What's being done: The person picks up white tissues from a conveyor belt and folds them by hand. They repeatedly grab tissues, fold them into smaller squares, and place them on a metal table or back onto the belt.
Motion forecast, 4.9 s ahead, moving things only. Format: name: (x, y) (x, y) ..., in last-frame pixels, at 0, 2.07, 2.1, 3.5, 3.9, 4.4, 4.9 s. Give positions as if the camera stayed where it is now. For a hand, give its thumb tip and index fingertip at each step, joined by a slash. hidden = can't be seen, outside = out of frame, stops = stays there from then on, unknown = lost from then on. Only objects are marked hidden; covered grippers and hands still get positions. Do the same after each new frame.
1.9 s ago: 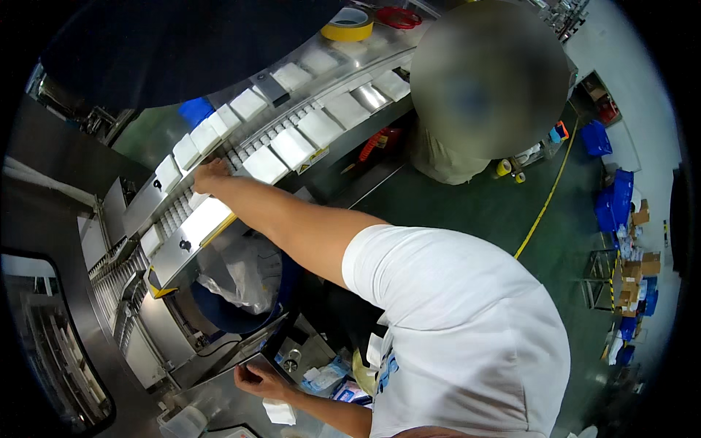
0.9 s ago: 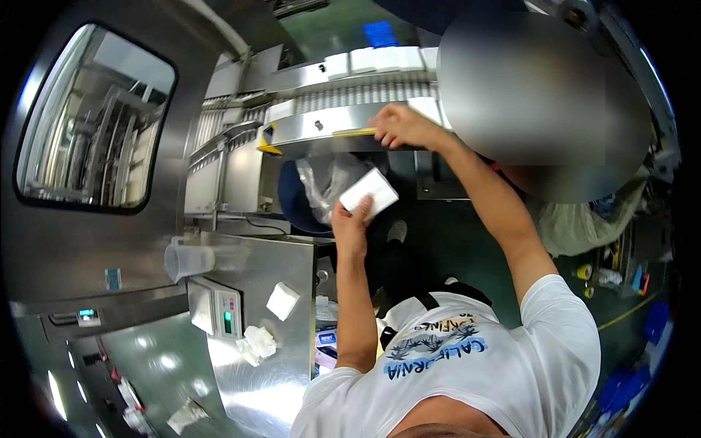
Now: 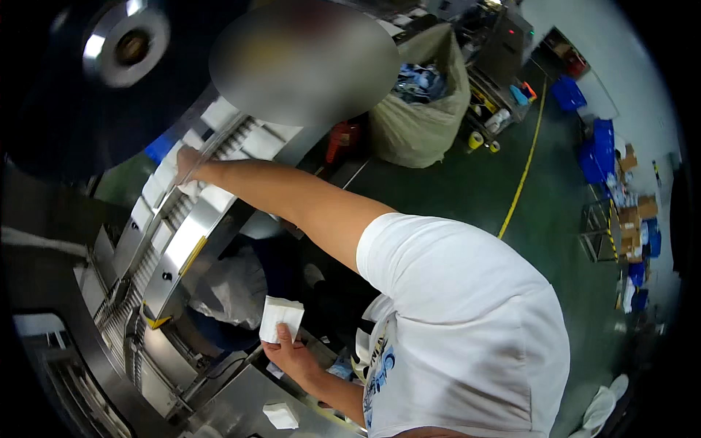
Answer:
white folded tissue stack: (282, 319) (276, 230) (275, 231) (222, 104) hidden hidden hidden
white folded tissue stack: (280, 415) (280, 415) (280, 415) (280, 415) (280, 415) (278, 413) (270, 386)
left hand: (280, 324)/(271, 321) (267, 234)/(263, 231) (266, 235)/(263, 231) (297, 320)/(292, 315) (322, 340)/(306, 336) (279, 422)/(274, 426) (264, 394)/(256, 397)
right hand: (177, 183)/(184, 164) (283, 224)/(274, 214) (283, 225)/(273, 215) (215, 127)/(230, 124) (226, 138)/(227, 133) (287, 295)/(287, 301) (270, 397)/(274, 388)

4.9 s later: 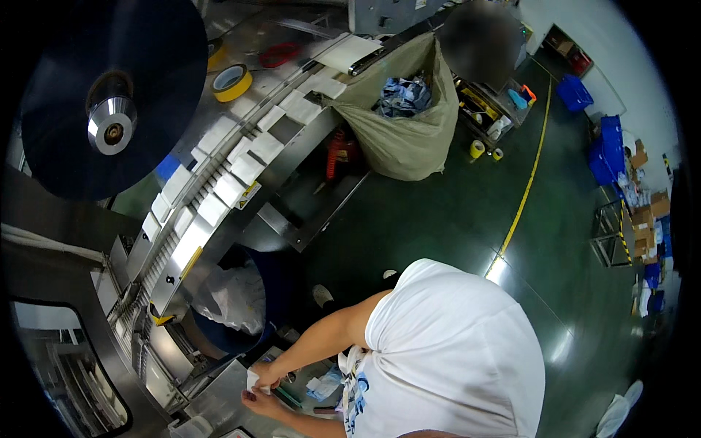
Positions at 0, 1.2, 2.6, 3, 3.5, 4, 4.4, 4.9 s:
white folded tissue stack: (256, 381) (291, 332) outside outside outside (251, 410) (275, 316) (283, 153)
left hand: (249, 388)/(243, 391) (289, 342)/(278, 336) outside outside outside (226, 412)/(222, 413) (267, 319)/(259, 316) (257, 299)/(244, 293)
right hand: (252, 390)/(259, 383) (293, 328)/(293, 328) (292, 324)/(297, 324) (305, 307)/(310, 308) (316, 308)/(322, 310) (289, 302)/(296, 304) (290, 319)/(280, 315) (288, 161)/(287, 160)

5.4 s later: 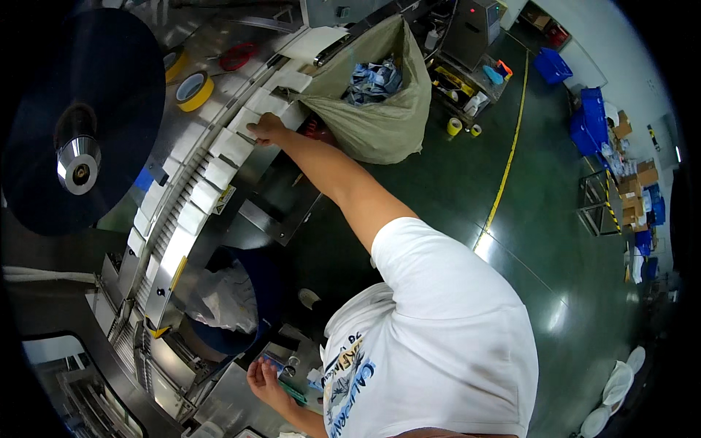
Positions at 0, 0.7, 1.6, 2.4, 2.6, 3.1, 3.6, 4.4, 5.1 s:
crumpled white tissue stack: outside outside outside outside outside (294, 436) (285, 409) (308, 270) (335, 263)
left hand: (262, 361)/(254, 358) (308, 409)/(303, 409) outside outside outside (300, 434)/outside (284, 409)/(278, 409) (320, 288)/(284, 259) (337, 283)/(304, 252)
right hand: (252, 127)/(264, 133) (290, 318)/(296, 316) (272, 360)/(272, 359) (270, 385)/(264, 382) (273, 385)/(268, 382) (287, 383)/(280, 381) (297, 392)/(269, 375) (327, 281)/(312, 245) (354, 261)/(344, 239)

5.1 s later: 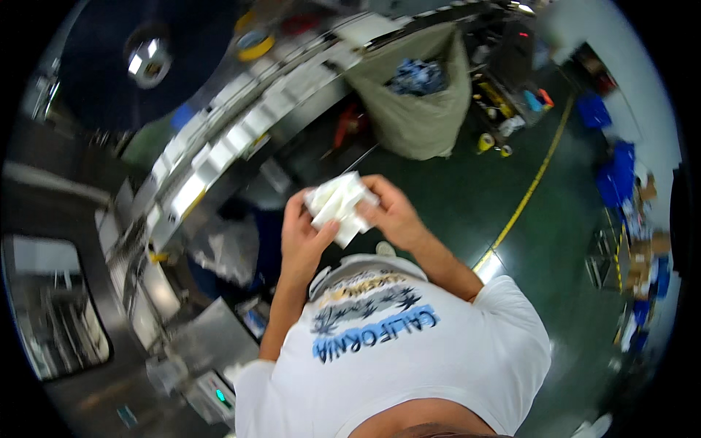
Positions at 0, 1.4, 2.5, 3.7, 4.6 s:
crumpled white tissue stack: (341, 206) (346, 214) (352, 207) (298, 239) (301, 226)
left hand: (338, 223)/(315, 192) (338, 224)/(321, 195) (344, 223)/(327, 188) (317, 251)/(297, 207) (319, 238)/(309, 204)
right hand: (358, 207)/(352, 188) (348, 219)/(352, 198) (349, 208)/(361, 191) (318, 259)/(297, 254) (325, 247)/(313, 240)

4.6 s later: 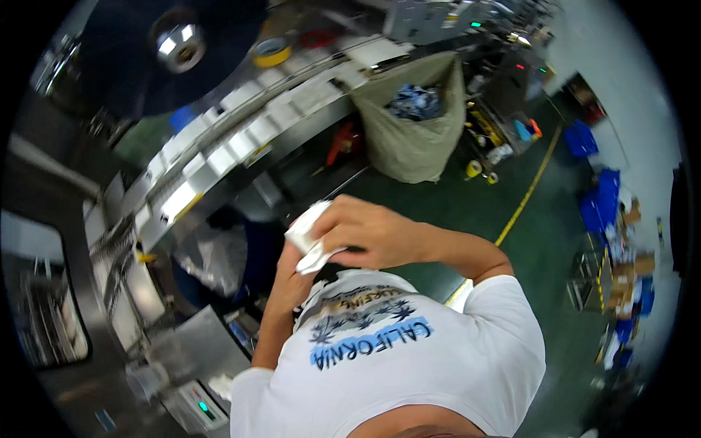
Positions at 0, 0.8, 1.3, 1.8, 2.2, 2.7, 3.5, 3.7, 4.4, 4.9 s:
crumpled white tissue stack: (312, 235) (333, 247) (326, 248) (332, 236) (334, 236) (347, 247) (337, 219) (350, 229) (346, 233) (340, 222)
left hand: (329, 249)/(319, 215) (345, 258)/(346, 226) (291, 286)/(332, 216) (305, 227)/(331, 213) (335, 238)/(339, 212) (350, 246)/(358, 224) (354, 228)/(345, 209) (358, 236)/(352, 216) (349, 247)/(336, 219) (344, 235)/(330, 218)
right hand: (338, 257)/(330, 249) (344, 244)/(343, 229) (360, 272)/(353, 252) (340, 227)/(341, 206) (346, 228)/(346, 207) (358, 236)/(347, 216) (346, 217)/(340, 204) (354, 217)/(350, 212) (349, 198)/(350, 205) (347, 203)/(355, 204)

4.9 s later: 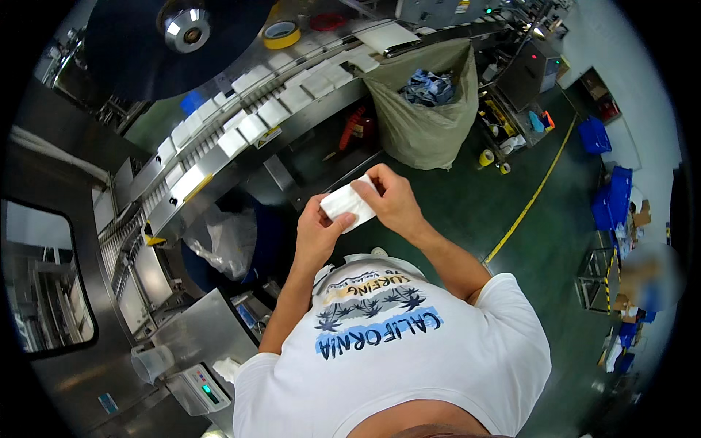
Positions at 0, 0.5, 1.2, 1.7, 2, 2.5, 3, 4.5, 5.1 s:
crumpled white tissue stack: (350, 204) (333, 216) (248, 301) (204, 420) (203, 408) (201, 411) (202, 407) (287, 227) (309, 204)
left hand: (354, 216)/(340, 200) (334, 227)/(321, 213) (242, 313)/(234, 312) (199, 420)/(199, 418) (210, 419)/(209, 414) (197, 414)/(202, 413) (198, 415)/(204, 406) (282, 231)/(272, 229) (306, 229)/(277, 197)
right hand: (359, 184)/(367, 185) (340, 216)/(342, 205) (272, 276)/(268, 267) (296, 270)/(296, 264) (308, 257)/(304, 251) (310, 245)/(308, 242) (318, 242)/(316, 240) (297, 221)/(293, 216) (326, 199)/(317, 179)

